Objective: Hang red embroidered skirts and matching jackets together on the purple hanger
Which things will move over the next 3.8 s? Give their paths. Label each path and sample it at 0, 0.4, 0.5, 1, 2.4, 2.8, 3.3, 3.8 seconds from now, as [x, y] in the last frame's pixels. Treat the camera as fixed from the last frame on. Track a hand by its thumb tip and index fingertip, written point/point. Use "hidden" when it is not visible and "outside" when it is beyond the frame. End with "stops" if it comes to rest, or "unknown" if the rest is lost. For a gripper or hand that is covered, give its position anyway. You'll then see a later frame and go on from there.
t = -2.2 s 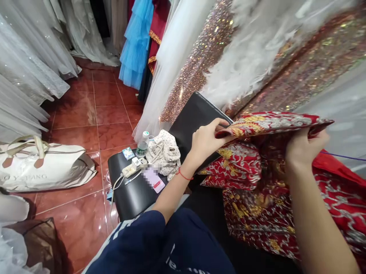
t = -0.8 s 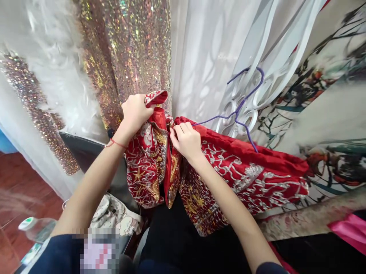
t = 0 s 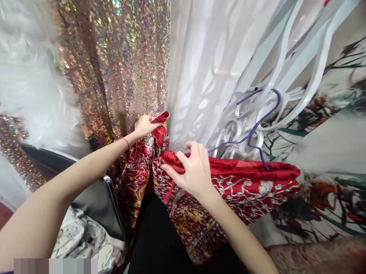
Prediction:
red jacket with gold embroidery: [139, 169] [148, 162] [149, 163] [152, 148] [179, 162] [185, 155] [201, 150] [189, 147]
left hand: [163, 125]/[155, 127] [180, 129]/[173, 130] [180, 130]/[174, 129] [159, 130]/[162, 124] [237, 131]/[207, 140] [243, 142]/[226, 142] [230, 143]/[217, 133] [178, 135]/[159, 129]
right hand: [161, 164]/[175, 161] [171, 134]/[180, 132] [175, 135]/[182, 132] [204, 116]/[203, 117] [225, 170]/[211, 163] [219, 160]/[243, 173] [248, 176]/[264, 179] [269, 149]/[265, 162]

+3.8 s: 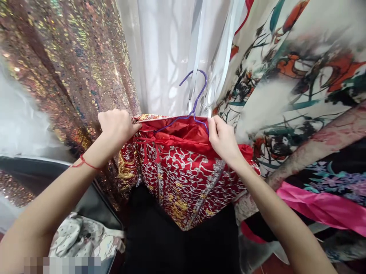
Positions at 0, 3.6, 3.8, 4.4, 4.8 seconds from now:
red jacket with gold embroidery: [154, 131] [159, 139] [187, 143] [181, 150] [181, 156]
left hand: [146, 124]/[130, 121] [113, 129]/[103, 130] [144, 166]/[144, 163] [144, 168]/[140, 169] unknown
right hand: [208, 120]/[209, 131] [262, 131]/[268, 132] [234, 167]/[228, 162] [212, 166]/[212, 158] [213, 165]/[213, 157]

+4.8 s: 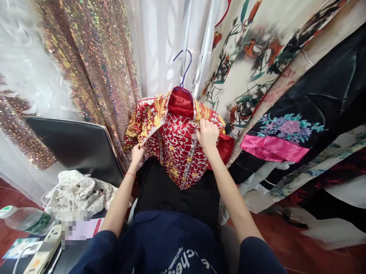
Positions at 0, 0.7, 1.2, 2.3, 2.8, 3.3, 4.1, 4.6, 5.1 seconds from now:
red jacket with gold embroidery: [174, 123] [169, 126] [169, 134] [154, 129] [185, 116] [177, 131] [187, 133] [182, 137] [183, 137]
right hand: [198, 127]/[199, 123] [198, 129]/[200, 125] [200, 129]/[202, 125] [213, 118]/[213, 117] [237, 105]/[236, 110] [191, 137]/[190, 134] [211, 110]/[215, 118] [208, 113]/[211, 119] [217, 126]/[222, 131]

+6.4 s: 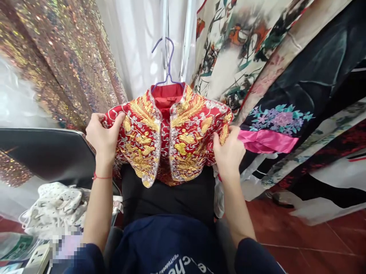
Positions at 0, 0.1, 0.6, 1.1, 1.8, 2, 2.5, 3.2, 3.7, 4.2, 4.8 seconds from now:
red jacket with gold embroidery: [169, 135] [169, 135] [168, 130] [168, 127] [171, 125] stops
left hand: [123, 114]/[110, 119] [124, 115]/[109, 119] [159, 140]/[147, 133] [164, 118]/[164, 122] [159, 153]/[160, 156] [158, 164]/[160, 167] [162, 170]/[161, 170] [165, 174]/[164, 174] [165, 174]/[165, 173] stops
right hand: [215, 135]/[224, 128] [210, 135]/[222, 124] [175, 141]/[180, 141] unknown

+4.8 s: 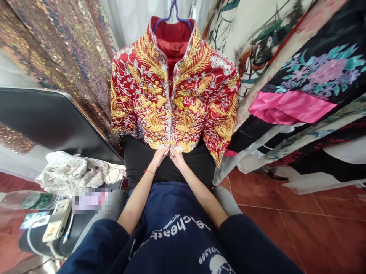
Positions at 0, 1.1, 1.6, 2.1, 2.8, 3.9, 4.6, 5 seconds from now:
red jacket with gold embroidery: [173, 93] [173, 96] [172, 96] [170, 98] [168, 101] [169, 105] [170, 104] [167, 102]
left hand: [169, 148]/[168, 146] [164, 147]/[166, 147] [166, 148]/[167, 149] [169, 148]/[159, 145] [165, 137]/[163, 132] [168, 137]/[167, 136] [162, 60]/[160, 57] [139, 50]/[127, 25]
right hand: [172, 146]/[170, 148] [166, 152]/[169, 155] [166, 139]/[164, 142] [164, 129]/[165, 134] [162, 116]/[159, 121] [162, 76]/[162, 90] [164, 73]/[170, 87] [194, 63]/[193, 66]

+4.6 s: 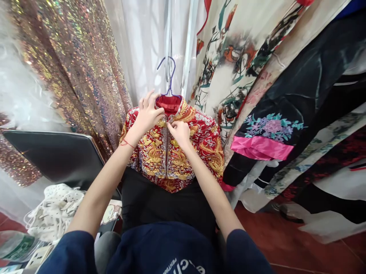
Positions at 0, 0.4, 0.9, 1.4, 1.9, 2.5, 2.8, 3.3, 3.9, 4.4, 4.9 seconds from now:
left hand: [164, 115]/[163, 113] [150, 109]/[143, 96] [135, 100]/[134, 104] [137, 112]/[135, 120] [138, 114]/[135, 121] [138, 114]/[135, 122] [138, 114]/[135, 122] [139, 114]/[137, 117] [165, 144]/[163, 150] [159, 155]/[159, 164] [148, 158]/[150, 166]
right hand: [166, 122]/[170, 130] [186, 118]/[186, 118] [194, 102]/[193, 104] [193, 110]/[192, 114] [168, 121]/[166, 132] [165, 120]/[164, 129] [166, 122]/[166, 129] [168, 146]/[167, 153] [168, 163]/[167, 171] [167, 168]/[166, 175] [163, 168]/[165, 176]

